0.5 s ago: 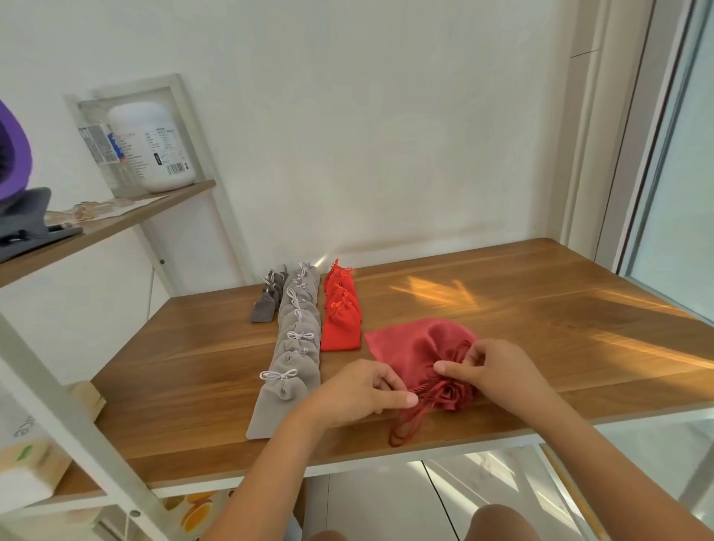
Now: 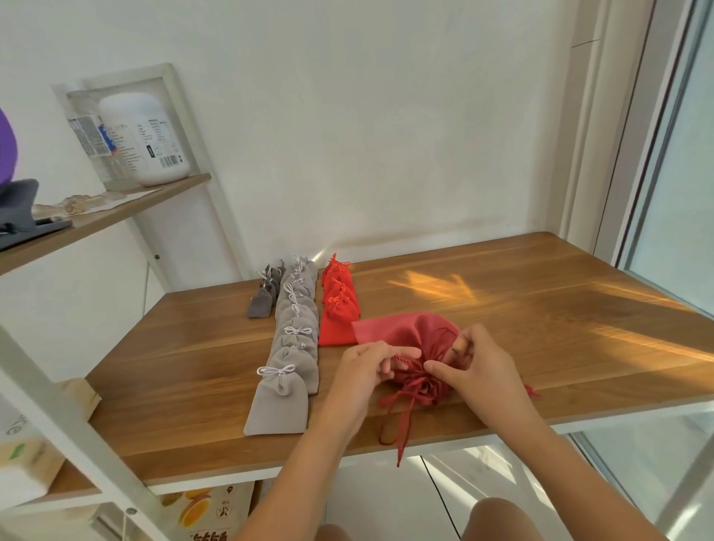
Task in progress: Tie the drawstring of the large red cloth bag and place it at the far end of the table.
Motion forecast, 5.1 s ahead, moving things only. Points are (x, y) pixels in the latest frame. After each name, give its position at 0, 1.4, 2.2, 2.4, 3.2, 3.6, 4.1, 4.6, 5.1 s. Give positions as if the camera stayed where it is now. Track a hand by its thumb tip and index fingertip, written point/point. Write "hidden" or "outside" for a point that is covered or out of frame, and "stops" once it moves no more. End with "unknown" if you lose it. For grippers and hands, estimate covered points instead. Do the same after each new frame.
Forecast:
large dark red satin drawstring bag: (415, 352) (413, 348) (429, 360) (411, 359) (408, 361) (407, 361) (403, 360) (397, 366) (399, 356)
left hand: (391, 355)/(386, 373) (369, 317)/(383, 335) (380, 321)/(384, 342) (402, 357)/(413, 379) (404, 372)/(411, 376) (410, 374)/(419, 385) (404, 360)/(411, 377) (416, 371)/(418, 396) (402, 356)/(418, 370)
right hand: (424, 365)/(455, 355) (420, 374)/(412, 359) (389, 425)/(396, 433) (388, 431)/(394, 436) (429, 462)/(414, 468) (443, 399)/(395, 378) (412, 355)/(411, 373) (384, 335)/(400, 351) (404, 363)/(399, 358)

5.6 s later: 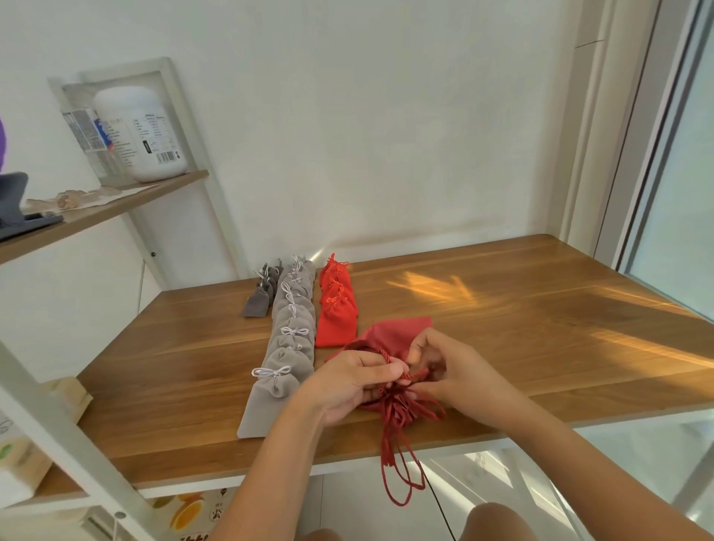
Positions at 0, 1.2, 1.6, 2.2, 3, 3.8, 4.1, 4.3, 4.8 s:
large dark red satin drawstring bag: (399, 357) (407, 357) (418, 350) (407, 358) (399, 368) (402, 373) (378, 338) (352, 332) (307, 314)
left hand: (404, 372)/(412, 374) (391, 347)/(391, 346) (362, 363)/(363, 368) (355, 358)/(349, 351) (392, 394)/(396, 390) (394, 395)/(384, 398) (374, 358)/(355, 367) (345, 316)/(329, 333) (291, 270)/(285, 257)
right hand: (408, 390)/(411, 367) (421, 352)/(412, 360) (457, 372)/(455, 378) (419, 380)/(424, 377) (439, 371)/(415, 392) (415, 420)/(412, 404) (393, 361)/(399, 351) (355, 328)/(359, 333) (291, 245)/(290, 269)

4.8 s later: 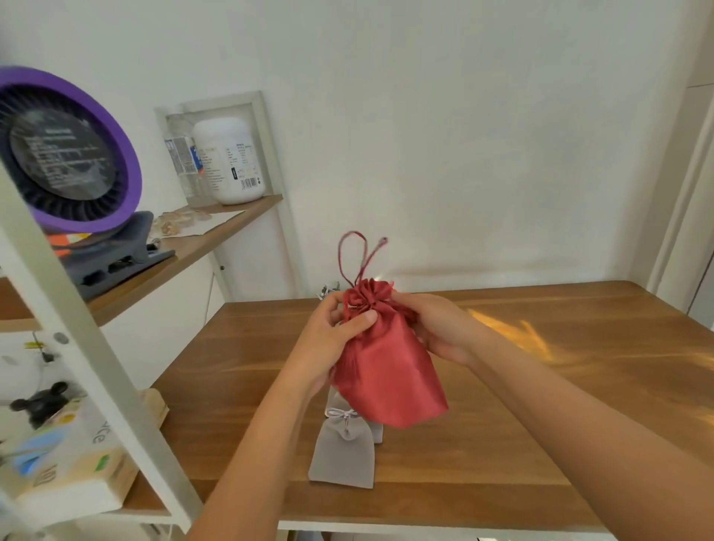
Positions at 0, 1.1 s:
large dark red satin drawstring bag: (387, 363) (289, 389)
left hand: (376, 317)/(368, 301) (296, 356)/(287, 348)
right hand: (378, 292)/(368, 310) (432, 373)/(436, 358)

